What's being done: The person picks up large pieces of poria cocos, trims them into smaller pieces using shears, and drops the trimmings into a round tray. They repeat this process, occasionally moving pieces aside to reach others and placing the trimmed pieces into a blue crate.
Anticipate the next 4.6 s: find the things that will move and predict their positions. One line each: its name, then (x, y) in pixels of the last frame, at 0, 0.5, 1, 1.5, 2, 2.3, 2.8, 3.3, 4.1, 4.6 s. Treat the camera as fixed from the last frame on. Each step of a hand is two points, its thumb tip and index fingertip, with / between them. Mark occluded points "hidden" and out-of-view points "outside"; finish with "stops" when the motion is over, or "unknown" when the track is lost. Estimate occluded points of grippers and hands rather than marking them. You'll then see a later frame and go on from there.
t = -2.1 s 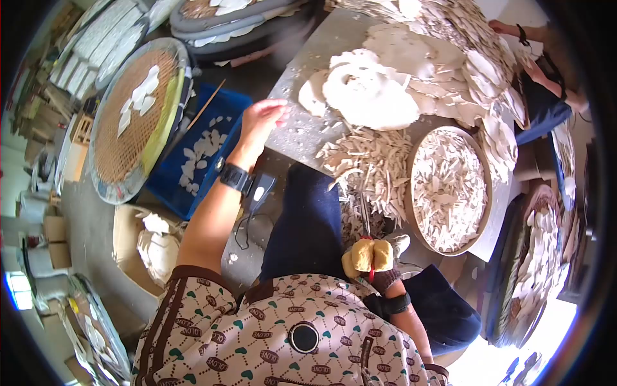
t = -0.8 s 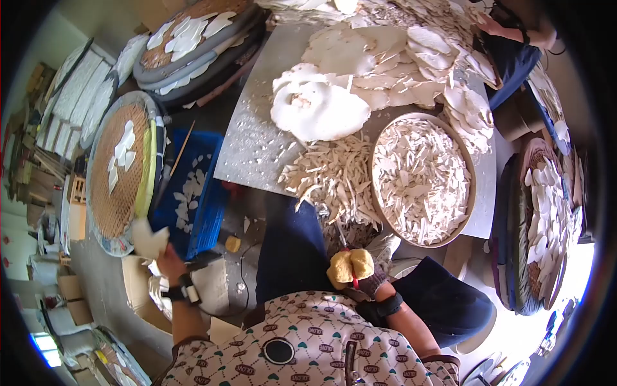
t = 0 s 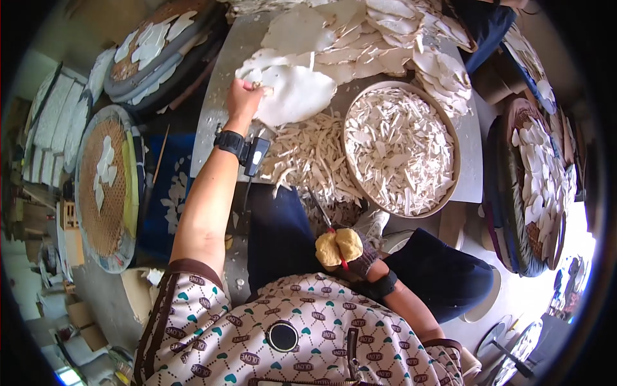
shears with yellow padded handles: (335, 238) (346, 235) (350, 244) (346, 243) stops
small white poria fragment: (255, 82) (152, 283) (143, 289) hidden hidden hidden hidden hidden hidden hidden
large brown-edged poria slice: (393, 14) (393, 14) (393, 14) (393, 14) (415, 21) outside (306, 79) (304, 101) (297, 113) (279, 120)
left hand: (264, 90)/(251, 90) (160, 282)/(163, 275) (198, 182)/(202, 175) (347, 46)/(347, 40) (411, 35)/(406, 4) (365, 4)/outside (286, 75)/(289, 61) (290, 120)/(284, 87) (284, 135)/(273, 103) (252, 135)/(247, 123)
right hand: (329, 255)/(327, 245) (338, 251)/(335, 242) (345, 259)/(342, 247) (337, 259)/(334, 250) (338, 248)/(336, 246) (334, 256)/(335, 245) (337, 259)/(336, 242) (338, 263)/(336, 243) (339, 260)/(341, 248) (340, 260)/(342, 249)

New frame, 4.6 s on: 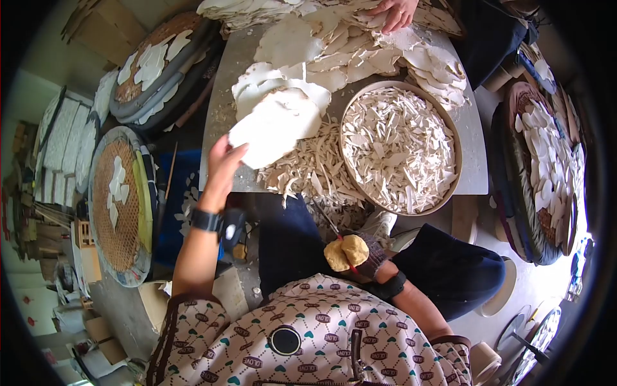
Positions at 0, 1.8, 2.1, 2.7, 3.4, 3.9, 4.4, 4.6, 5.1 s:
angular white poria slice: hidden hidden (389, 11) outside (275, 77) (259, 87) (224, 172) (203, 200) (168, 303)
left hand: (245, 147)/(239, 135) (158, 213)/(160, 202) (307, 53)/(309, 43) (325, 19)/(325, 5) (262, 99)/(243, 78) (244, 100)/(245, 92) (206, 178)/(216, 171) (189, 222)/(189, 216) (207, 174)/(206, 164)

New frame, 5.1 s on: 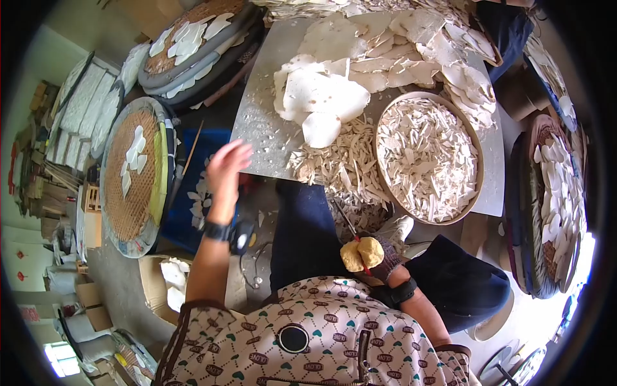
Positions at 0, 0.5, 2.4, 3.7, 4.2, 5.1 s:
shears with yellow padded handles: (359, 246) (363, 245) (350, 238) (365, 209) (365, 215) (365, 215)
thin white poria slice: (313, 92) (314, 92) (182, 228) hidden hidden hidden
round white poria slice: (321, 129) (321, 129) (321, 129) (342, 160) stops
left hand: (240, 152)/(239, 142) (305, 93)/(288, 82) (192, 238)/(186, 233) (346, 165)/(331, 142) (343, 168)/(336, 143) (340, 171)/(331, 147)
right hand: (354, 260)/(355, 245) (358, 259)/(360, 241) (345, 254)/(342, 241) (358, 218)/(350, 210) (358, 219)/(349, 214) (356, 221)/(349, 216)

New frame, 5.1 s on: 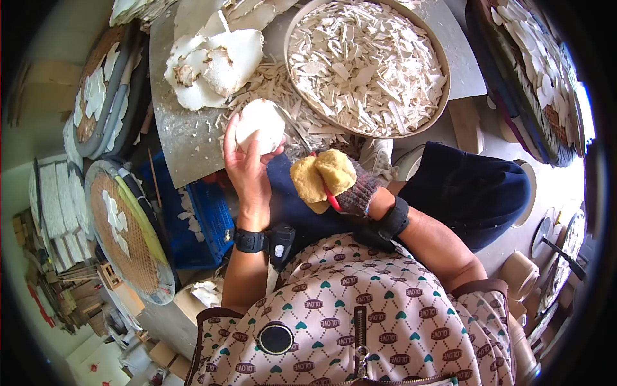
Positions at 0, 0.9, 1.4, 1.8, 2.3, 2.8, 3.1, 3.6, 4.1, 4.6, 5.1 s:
shears with yellow padded handles: (317, 166) (322, 170) (317, 168) (317, 166) (322, 168) (320, 164) (320, 168) (336, 163) (326, 167) (317, 174) (310, 185)
round white poria slice: (260, 125) (265, 138) (256, 127) (261, 130) (265, 135) (266, 134) (265, 139) (252, 125) (250, 140) (249, 146) (148, 192)
left hand: (260, 134)/(240, 115) (257, 140)/(256, 117) (250, 130)/(230, 114) (266, 132)/(255, 111) (267, 139)/(262, 114) (260, 137)/(247, 117) (256, 137)/(256, 118) (235, 141)/(243, 137) (243, 148)/(227, 124) (245, 147)/(236, 127) (154, 197)/(149, 184)
right hand: (309, 179)/(301, 176) (316, 187)/(312, 175) (311, 180)/(298, 177) (310, 181)/(302, 180) (317, 176)/(308, 178) (317, 168)/(303, 174) (318, 176)/(307, 174) (339, 164)/(325, 166) (321, 188)/(310, 173) (332, 172)/(314, 173) (321, 171)/(312, 196)

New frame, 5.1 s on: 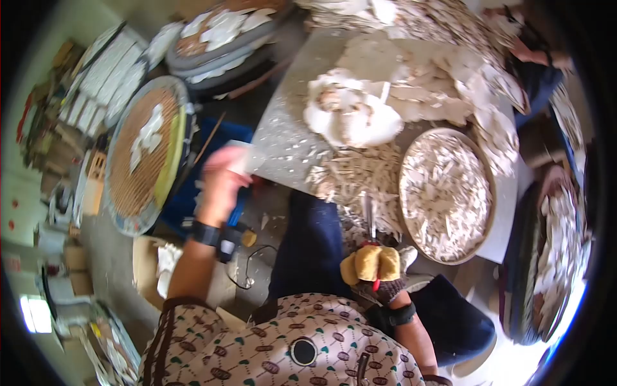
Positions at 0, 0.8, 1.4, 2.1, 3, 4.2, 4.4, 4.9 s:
flat white poria sheet with brown spots: hidden (465, 63) (477, 66) (456, 35) (365, 117) (370, 183) (372, 188) (373, 150)
thick rough-edged poria slab: hidden hidden hidden (459, 46) (375, 119) stops
left hand: (243, 165)/(245, 151) (364, 92)/(361, 77) (458, 94)/(481, 70) (442, 45)/(444, 37) (335, 123)/(340, 114) (348, 182)/(345, 157) (351, 186)/(350, 161) (346, 154)/(353, 150)
right hand: (386, 250)/(368, 262) (371, 264)/(362, 259) (359, 268)/(361, 254) (356, 264)/(356, 256) (354, 268)/(355, 256) (370, 261)/(365, 250) (365, 265)/(359, 253) (377, 256)/(365, 250)

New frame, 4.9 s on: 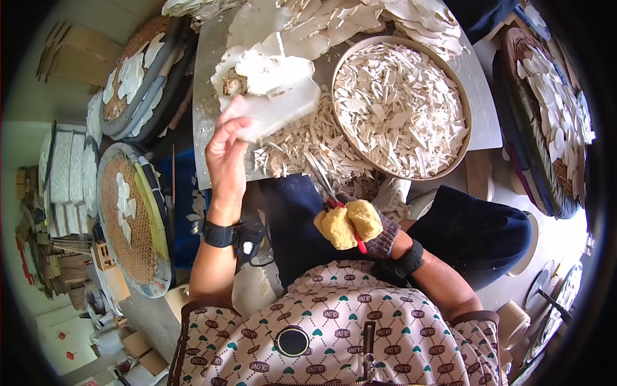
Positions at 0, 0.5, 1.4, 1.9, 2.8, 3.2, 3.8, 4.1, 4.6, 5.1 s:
shears with yellow padded handles: (340, 212) (340, 199) (338, 189) (343, 185) (331, 193) (334, 193) (336, 200) (339, 199) (336, 195) (337, 194)
flat white poria sheet with brown spots: (273, 111) (311, 132) (314, 129) (306, 157) (282, 154) (284, 155) (286, 151) (295, 156) (299, 159) (299, 159)
left hand: (251, 131)/(252, 124) (285, 151)/(265, 126) (307, 150)/(284, 126) (303, 172)/(294, 148) (274, 162)/(267, 148) (274, 156)/(258, 138) (278, 149)/(270, 133) (286, 151)/(284, 135) (294, 156)/(281, 138) (294, 156)/(282, 137)
right hand: (349, 209)/(333, 209) (345, 198)/(331, 192) (341, 193)/(329, 183) (332, 199)/(327, 191) (326, 204)/(317, 197) (333, 193)/(317, 195) (327, 214)/(320, 208) (330, 216)/(326, 208) (325, 217)/(321, 205) (328, 211)/(324, 204)

